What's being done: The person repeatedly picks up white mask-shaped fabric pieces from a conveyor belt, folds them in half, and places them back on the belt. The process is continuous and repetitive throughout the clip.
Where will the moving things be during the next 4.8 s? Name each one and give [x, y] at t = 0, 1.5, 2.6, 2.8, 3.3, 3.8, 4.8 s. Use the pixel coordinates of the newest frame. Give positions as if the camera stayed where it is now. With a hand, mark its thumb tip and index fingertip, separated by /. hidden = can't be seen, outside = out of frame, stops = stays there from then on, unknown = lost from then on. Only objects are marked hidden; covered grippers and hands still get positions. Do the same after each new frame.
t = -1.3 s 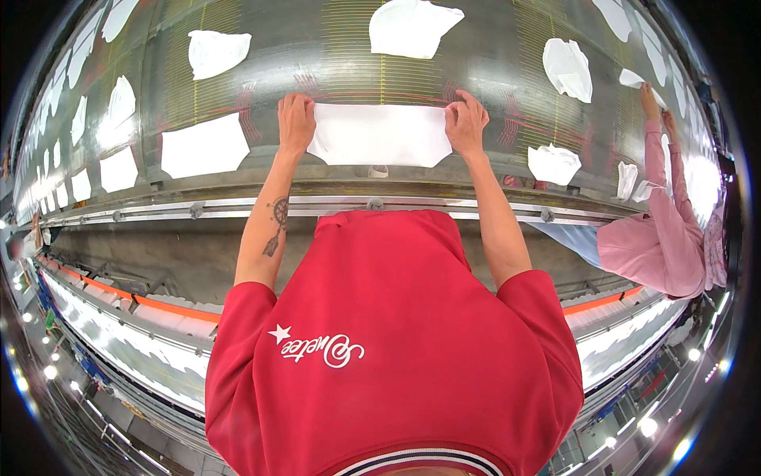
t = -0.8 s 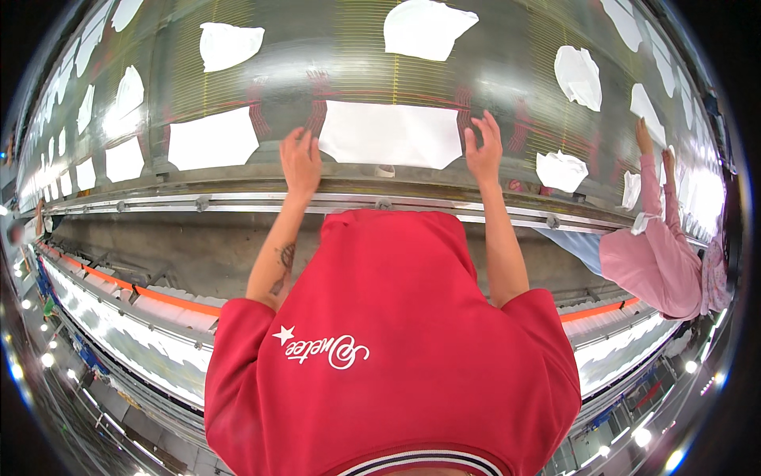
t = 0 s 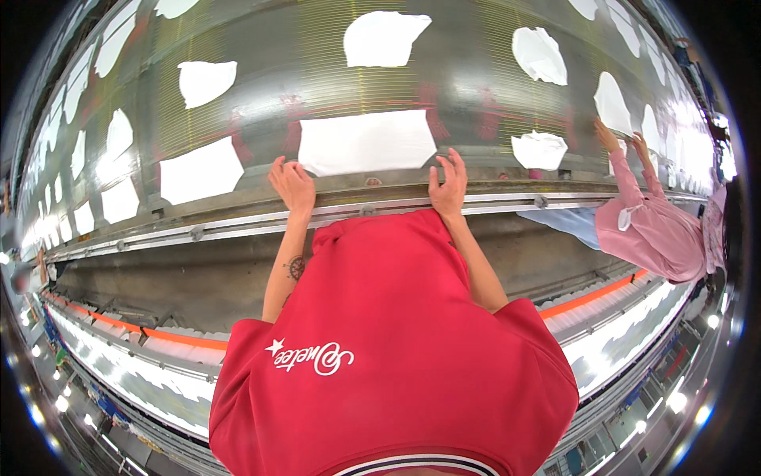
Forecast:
left hand: [298, 165]/[295, 164] [297, 165]/[293, 164] [353, 152]/[350, 124] [364, 154]/[361, 125] [362, 150]/[350, 120] [345, 164]/[321, 136] [515, 130]/[512, 125]
right hand: [433, 169]/[439, 157] [432, 169]/[438, 157] [364, 155]/[371, 123] [382, 152]/[405, 122] [378, 134]/[406, 106] [396, 169]/[405, 157] [526, 156]/[530, 159]

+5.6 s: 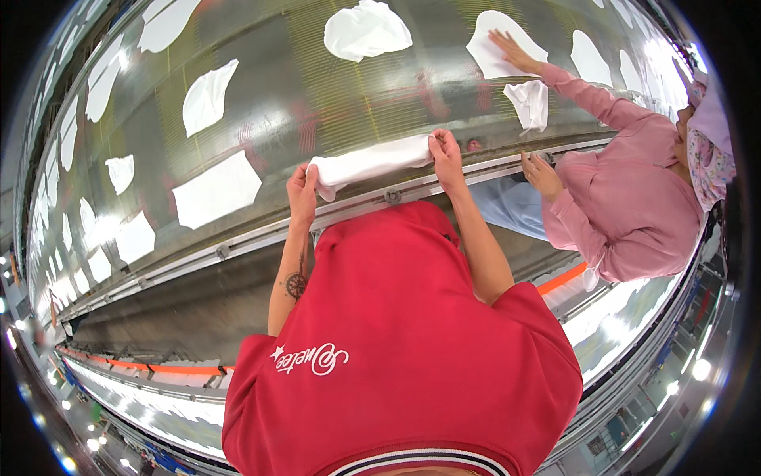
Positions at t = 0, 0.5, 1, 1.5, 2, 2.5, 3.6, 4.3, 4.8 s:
white oblong fabric panel: [372, 162] [371, 166] [377, 158] [385, 148] [374, 125] stops
left hand: [314, 167]/[320, 164] [321, 177]/[321, 172] [323, 174]/[321, 172] [323, 165]/[323, 163] [310, 121]/[309, 122] [325, 152]/[306, 149] [316, 151]/[308, 152] [327, 151]/[326, 146] [330, 147]/[330, 145]
right hand: [429, 139]/[429, 137] [424, 155]/[429, 141] [429, 148]/[428, 145] [438, 132]/[436, 132] [420, 96]/[424, 95] [425, 121]/[435, 113] [415, 125]/[420, 120] [436, 122]/[432, 116] [430, 123]/[431, 119]

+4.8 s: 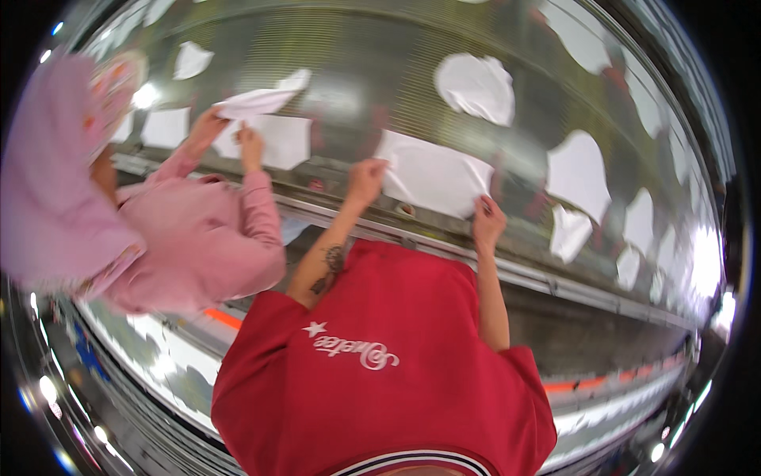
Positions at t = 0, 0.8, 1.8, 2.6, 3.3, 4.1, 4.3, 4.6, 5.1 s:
left hand: [384, 166]/[386, 164] [377, 174]/[374, 164] [378, 182]/[375, 169] [375, 181]/[372, 168] [375, 181]/[371, 167] [368, 170]/[365, 159] [367, 168]/[365, 157] [352, 173]/[350, 161] [355, 183]/[349, 171]
right hand: [479, 199]/[482, 196] [470, 205]/[479, 194] [472, 211]/[483, 199] [469, 212]/[481, 200] [469, 213]/[482, 200] [459, 207]/[472, 195] [463, 207]/[476, 195] [477, 221]/[488, 213] [473, 228]/[488, 222]

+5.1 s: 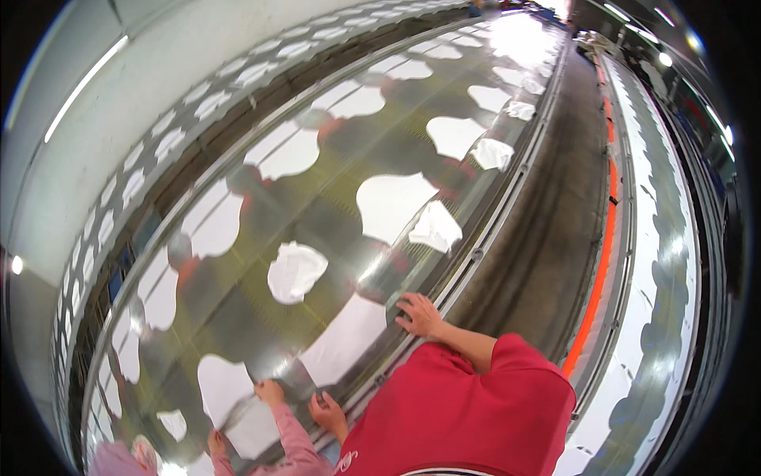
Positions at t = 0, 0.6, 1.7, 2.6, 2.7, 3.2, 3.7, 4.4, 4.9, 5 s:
right hand: [399, 321]/[400, 306] [408, 308]/[406, 296] [410, 307]/[406, 295] [290, 369]/[286, 367] [258, 404]/[255, 401] [300, 432]/[286, 432] [368, 394]/[360, 391] [325, 413]/[306, 415] outside outside

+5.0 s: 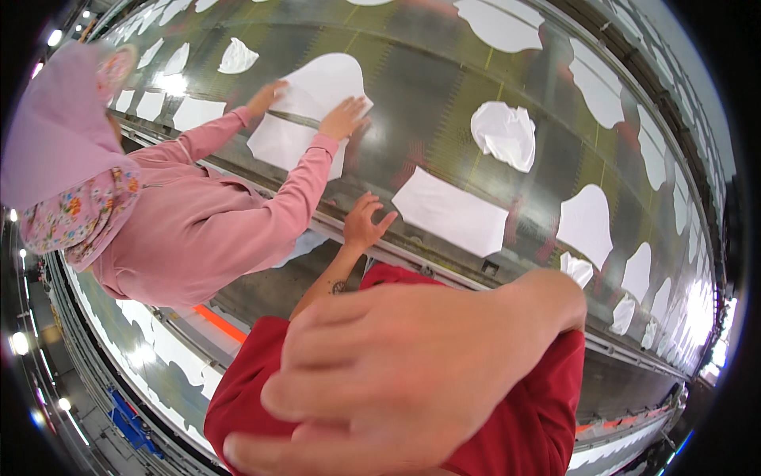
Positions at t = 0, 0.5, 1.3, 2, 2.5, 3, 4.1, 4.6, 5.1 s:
left hand: [393, 214]/[380, 208] [389, 214]/[377, 206] [418, 177]/[422, 169] [408, 176]/[409, 170] [404, 167]/[404, 164] [398, 176]/[397, 169] [385, 201]/[380, 202] [385, 202]/[380, 201] [408, 207]/[412, 190]
right hand: [334, 439]/[271, 426] [452, 466]/[419, 449] [496, 253]/[499, 248] [507, 240]/[513, 233] [510, 246]/[517, 241] [509, 252]/[516, 245] [488, 266]/[497, 259] [483, 254]/[491, 245] [416, 229]/[428, 202]

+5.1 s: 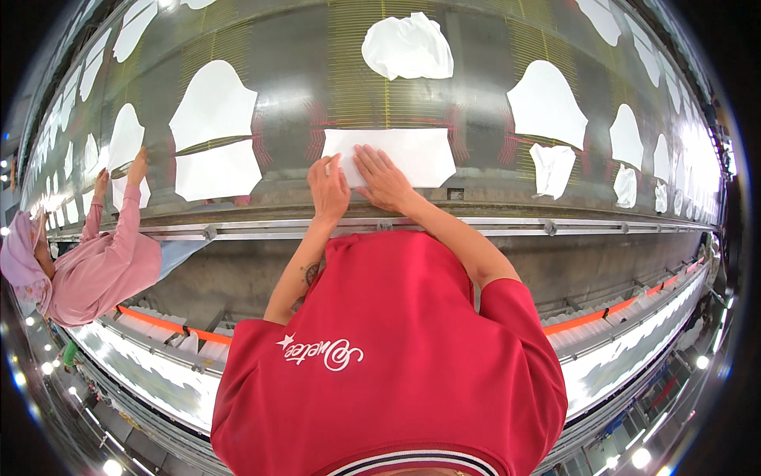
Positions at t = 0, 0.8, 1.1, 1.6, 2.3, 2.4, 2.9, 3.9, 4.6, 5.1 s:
white bell-shaped fabric piece: [407, 48] [407, 48] [404, 48] [405, 48] [394, 71] [386, 96] [383, 112] [398, 121] [389, 45] [388, 62]
right hand: [360, 188]/[358, 156] [387, 162]/[399, 130] [432, 171]/[450, 141] [495, 155]/[511, 135] [418, 81]/[410, 79] [412, 99]/[403, 96] [437, 131]/[430, 121] [471, 117]/[471, 112] [463, 62]/[463, 51] [449, 93]/[450, 78]

